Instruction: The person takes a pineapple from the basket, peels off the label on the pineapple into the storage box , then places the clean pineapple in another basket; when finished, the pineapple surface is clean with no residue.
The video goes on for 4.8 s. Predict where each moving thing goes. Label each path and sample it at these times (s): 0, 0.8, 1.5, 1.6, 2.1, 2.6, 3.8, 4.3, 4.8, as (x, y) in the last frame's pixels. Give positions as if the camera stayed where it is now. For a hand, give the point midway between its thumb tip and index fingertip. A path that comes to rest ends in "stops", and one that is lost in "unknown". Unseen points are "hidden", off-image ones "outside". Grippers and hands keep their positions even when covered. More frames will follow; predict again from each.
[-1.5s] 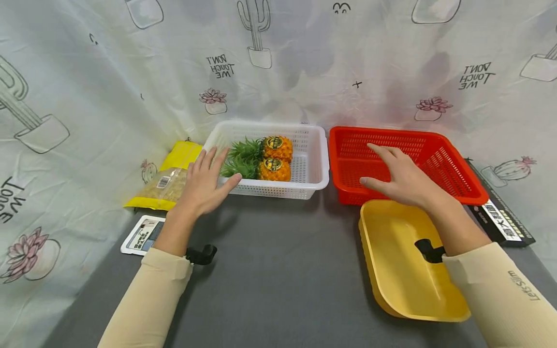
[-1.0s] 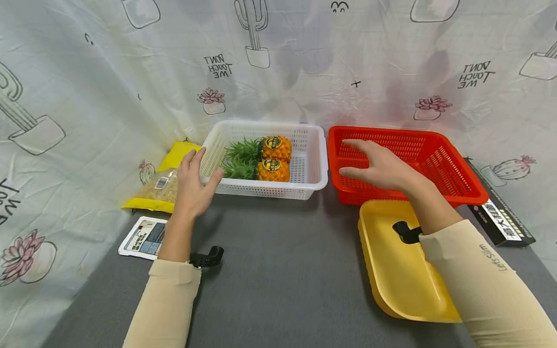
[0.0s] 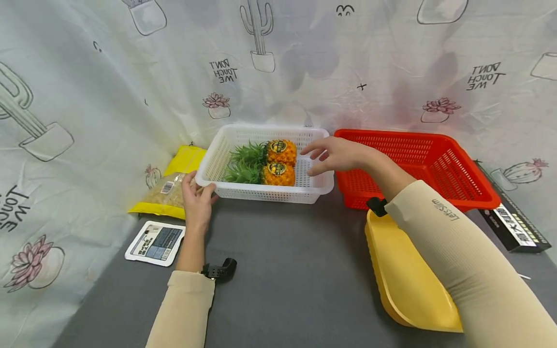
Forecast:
small orange pineapple with green leaves: (272, 175) (272, 175) (272, 175) (272, 175) (272, 175) (268, 175) (267, 169) (273, 160) (290, 160)
round yellow and black label: (277, 169) (277, 169) (277, 169) (277, 169) (277, 169) (274, 169) (275, 159) (282, 146) (300, 147)
right hand: (303, 165) (277, 162) (269, 166) (269, 167) (269, 173) (270, 175) (270, 166) (277, 156) (295, 153)

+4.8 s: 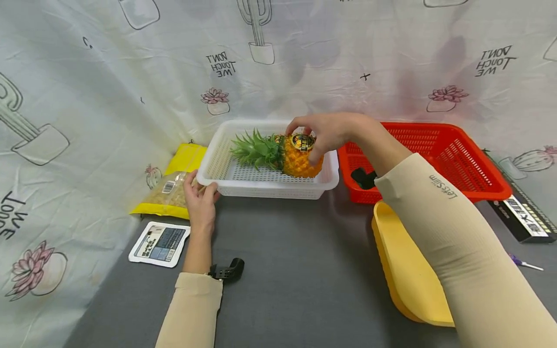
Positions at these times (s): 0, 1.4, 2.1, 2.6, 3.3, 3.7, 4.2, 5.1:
small orange pineapple with green leaves: (293, 156) (301, 211) (299, 228) (300, 229) stops
round yellow and black label: (303, 142) (314, 198) (308, 216) stops
left hand: (201, 175) (201, 176) (201, 176) (202, 169) (280, 200) (297, 219) stops
right hand: (297, 148) (306, 206) (303, 225) (303, 226) (306, 223) (307, 223) (306, 214) (307, 211)

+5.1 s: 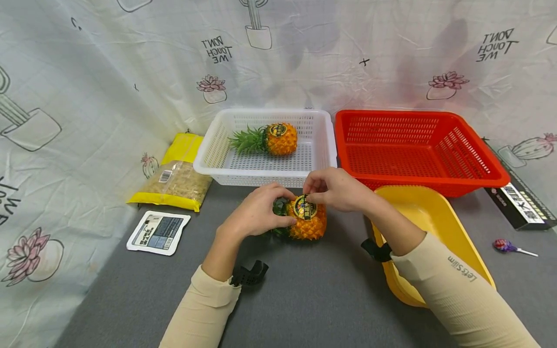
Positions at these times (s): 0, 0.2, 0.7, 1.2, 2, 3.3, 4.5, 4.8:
round yellow and black label: (305, 207) (306, 205) (320, 202) (348, 200) (384, 212) (388, 222) stops
right hand: (304, 199) (305, 197) (319, 192) (347, 190) (382, 202) (385, 214) (391, 208) (383, 202)

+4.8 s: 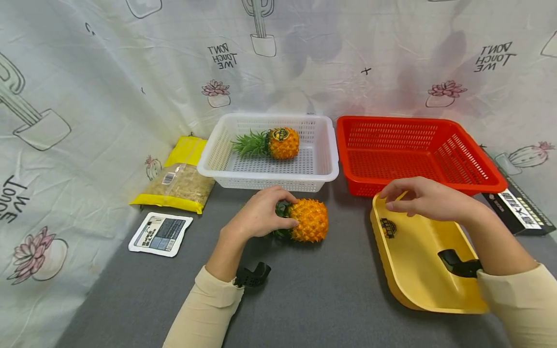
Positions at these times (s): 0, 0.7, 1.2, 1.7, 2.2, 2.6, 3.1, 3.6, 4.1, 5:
small orange pineapple with green leaves: (302, 220) (303, 222) (302, 223) (303, 222) (301, 220) (300, 218) (306, 223) (323, 234) (354, 228) (399, 185)
left hand: (296, 215) (296, 216) (296, 216) (295, 216) (295, 214) (295, 213) (288, 198) (260, 177) (240, 176) (239, 177)
right hand: (384, 206) (344, 193) (317, 205) (306, 216) (303, 219) (303, 220) (310, 223) (331, 236) (361, 231) (408, 186)

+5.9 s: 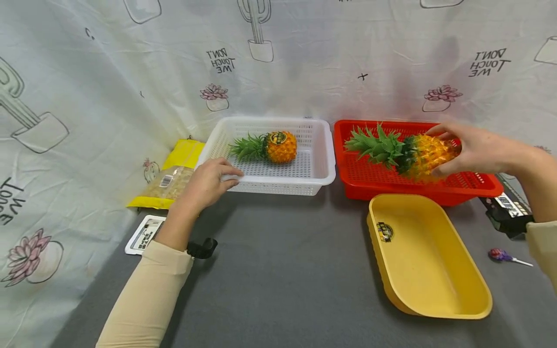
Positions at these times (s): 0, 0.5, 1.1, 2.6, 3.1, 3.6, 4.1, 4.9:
small orange pineapple with green leaves: (418, 157) (420, 155) (406, 151) (396, 152) (399, 154) stops
right hand: (429, 154) (429, 153) (418, 147) (407, 147) (408, 147) (411, 143) (402, 126) (368, 121)

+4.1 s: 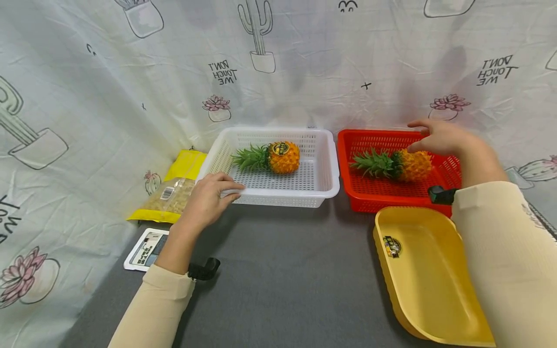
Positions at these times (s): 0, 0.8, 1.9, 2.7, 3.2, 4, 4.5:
right hand: (407, 135) (372, 130) (322, 129) (294, 139) (283, 141) (282, 153) (282, 153)

